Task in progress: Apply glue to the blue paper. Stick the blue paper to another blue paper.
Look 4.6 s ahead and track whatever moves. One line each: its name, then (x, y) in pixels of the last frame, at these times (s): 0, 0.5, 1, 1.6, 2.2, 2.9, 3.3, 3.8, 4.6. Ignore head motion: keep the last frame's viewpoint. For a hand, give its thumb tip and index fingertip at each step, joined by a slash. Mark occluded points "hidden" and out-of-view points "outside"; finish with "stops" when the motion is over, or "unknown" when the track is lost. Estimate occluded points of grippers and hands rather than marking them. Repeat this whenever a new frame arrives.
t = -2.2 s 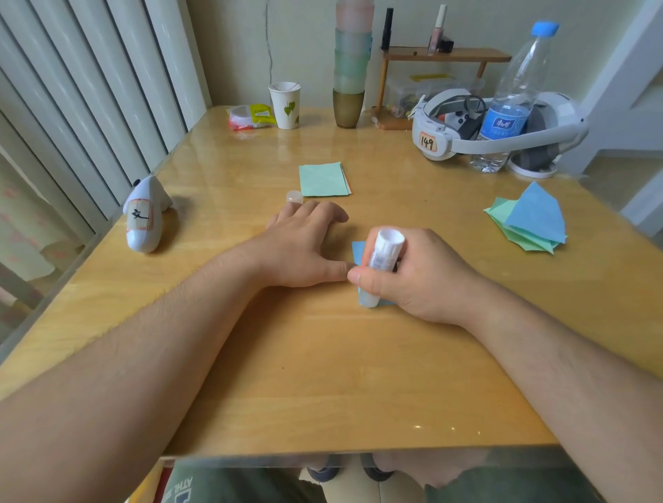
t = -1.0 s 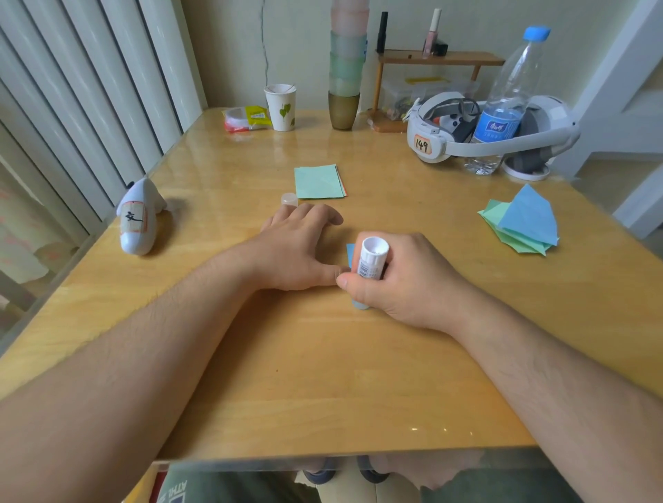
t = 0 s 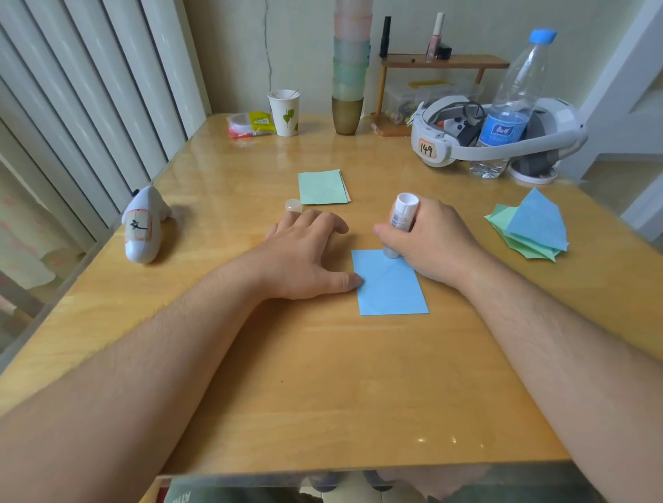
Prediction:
white glue stick: (400, 223) (411, 215) (394, 234) (404, 180) (318, 160) (261, 192) (263, 195) stops
blue paper sheet: (539, 220) (539, 220) (539, 220) (539, 220) (539, 220) (539, 220) (539, 220) (537, 222) (388, 219)
left hand: (360, 277)/(347, 232) (360, 275)/(347, 229) (360, 277)/(347, 233) (362, 227)/(355, 214) (333, 181)/(335, 183) (280, 207)/(265, 207) (353, 195)/(339, 155) (403, 245)/(401, 231) (376, 218)/(380, 172)
right hand: (379, 224)/(399, 230) (390, 209)/(412, 220) (369, 235)/(394, 240) (408, 183)/(401, 164) (350, 219)/(347, 191) (383, 226)/(374, 214) (435, 199)/(427, 181) (541, 253)/(532, 226) (399, 218)/(411, 160)

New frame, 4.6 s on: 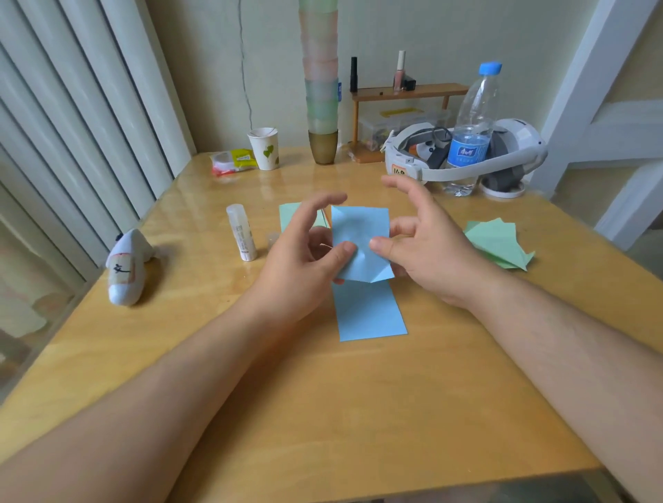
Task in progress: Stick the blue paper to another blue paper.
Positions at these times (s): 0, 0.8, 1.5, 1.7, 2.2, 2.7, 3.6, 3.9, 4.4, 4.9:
blue paper sheet: (362, 244) (366, 288) (369, 294) stops
left hand: (349, 245)/(348, 202) (354, 308)/(362, 281) (355, 317)/(359, 290) (355, 318)/(357, 288) (354, 319)/(358, 287) (357, 321)/(361, 290) (359, 330)/(358, 293) stops
right hand: (372, 243)/(377, 188) (384, 313)/(366, 277) (383, 321)/(364, 280) (382, 325)/(363, 283) (382, 326)/(364, 284) (383, 330)/(360, 290) (384, 328)/(362, 291) (369, 330)/(367, 294) (382, 318)/(360, 220) (382, 328)/(355, 229)

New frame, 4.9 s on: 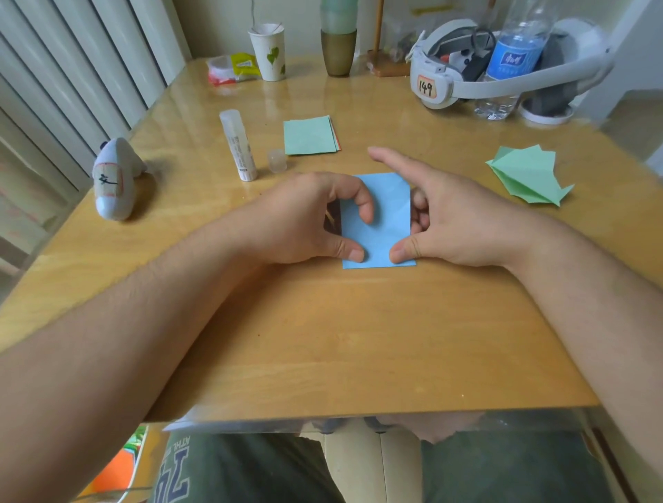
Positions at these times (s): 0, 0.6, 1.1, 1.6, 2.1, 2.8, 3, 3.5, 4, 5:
blue paper sheet: (377, 222) (377, 220) (379, 223) (378, 225) (378, 229) (378, 228) (380, 231) (376, 231) stops
left hand: (363, 259)/(367, 221) (363, 257)/(381, 196) (362, 257)/(378, 142) (365, 258)/(348, 224) (365, 259)/(350, 226) (367, 251)/(356, 228) (359, 245)/(349, 225) (357, 236)/(356, 215) (363, 231)/(366, 207) (357, 211)/(362, 201)
right hand: (388, 259)/(368, 144) (376, 237)/(401, 99) (379, 259)/(386, 216) (370, 254)/(380, 215) (362, 250)/(378, 218) (368, 245)/(387, 223) (380, 242)/(383, 223) (378, 237)/(378, 220) (375, 232)/(380, 219) (371, 210)/(383, 208)

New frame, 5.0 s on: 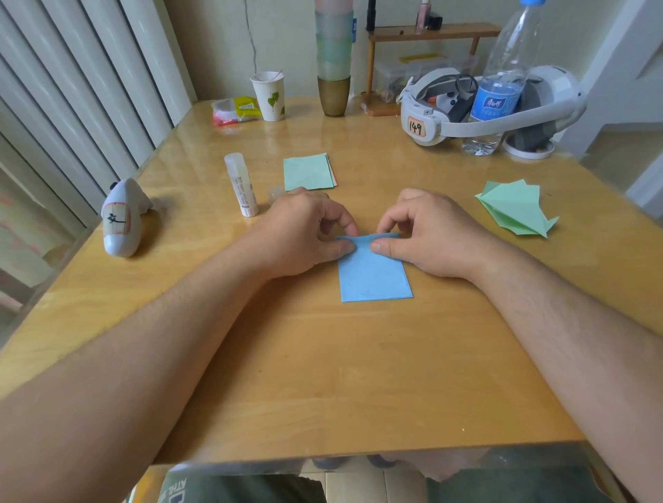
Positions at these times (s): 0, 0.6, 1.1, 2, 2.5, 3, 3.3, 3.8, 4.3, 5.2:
left hand: (355, 245)/(359, 235) (355, 238)/(359, 231) (358, 231)/(354, 230) (340, 229)/(334, 227) (348, 242)/(345, 234) (345, 289)/(364, 236) (358, 276)/(359, 226) (327, 226)/(349, 219) (331, 230)/(355, 224) (337, 240)/(368, 225)
right hand: (368, 244)/(379, 241) (363, 236)/(379, 237) (359, 230)/(371, 230) (386, 224)/(389, 224) (381, 246)/(387, 234) (397, 294)/(381, 248) (393, 246)/(388, 226) (414, 210)/(393, 204) (409, 185)/(400, 168) (422, 215)/(415, 203)

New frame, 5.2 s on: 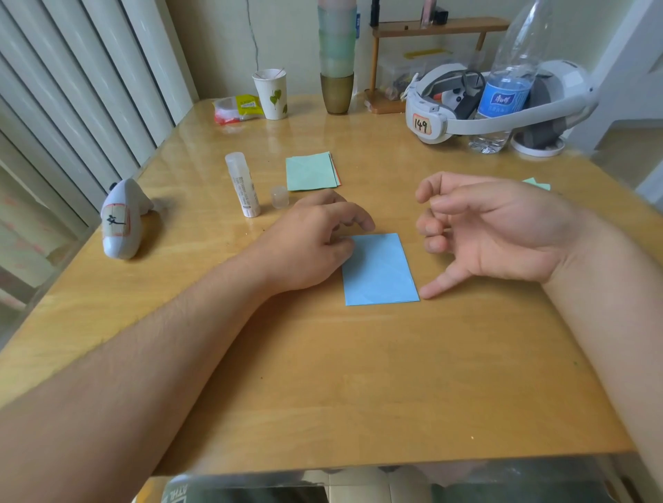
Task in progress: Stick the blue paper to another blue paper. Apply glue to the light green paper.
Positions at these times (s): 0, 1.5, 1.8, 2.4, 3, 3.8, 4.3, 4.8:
blue paper sheet: hidden hidden hidden (391, 228) (386, 219) (358, 163) (313, 154) (310, 161)
blue paper sheet: (379, 270) (394, 248) (394, 218) (391, 229) (386, 220) (358, 164) (313, 154) (310, 161)
left hand: (341, 241)/(372, 226) (392, 259)/(380, 266) (386, 201)/(378, 211) (360, 192)/(365, 212) (374, 230)/(373, 214) (333, 190)/(321, 174) (312, 195)/(321, 162) (314, 204)/(329, 183)
right hand: (429, 216)/(421, 204) (416, 254)/(379, 234) (369, 231)/(376, 225) (396, 182)/(405, 201) (418, 145)/(399, 199) (367, 195)/(381, 188) (340, 169)/(326, 165) (337, 179)/(327, 175)

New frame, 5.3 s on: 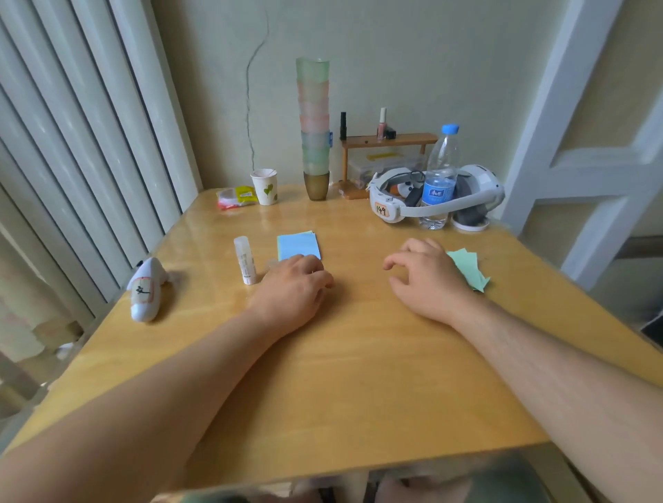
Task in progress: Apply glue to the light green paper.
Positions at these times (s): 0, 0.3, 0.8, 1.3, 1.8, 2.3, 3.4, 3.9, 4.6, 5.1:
white glue stick: (246, 260) (246, 260) (246, 260) (246, 260) (246, 260) (246, 260) (326, 267) (367, 239) (386, 239) (380, 242)
light green paper sheet: (467, 268) (452, 268) (450, 265) (371, 278) (354, 314) stops
left hand: (322, 285)/(327, 285) (344, 295)/(351, 292) (357, 295)/(367, 289) (354, 279)/(347, 228) (343, 320)/(341, 274) (346, 326)/(338, 308) (336, 269)/(341, 274) (320, 289)/(322, 272) (344, 296)/(329, 294) (351, 307)/(343, 278)
right hand: (392, 276)/(383, 268) (449, 282)/(453, 261) (461, 264)/(457, 264) (362, 250)/(359, 244) (337, 297)/(330, 278) (344, 332)/(360, 312) (338, 251)/(324, 257) (364, 240)/(367, 235) (379, 221)/(380, 236) (373, 224)/(371, 239)

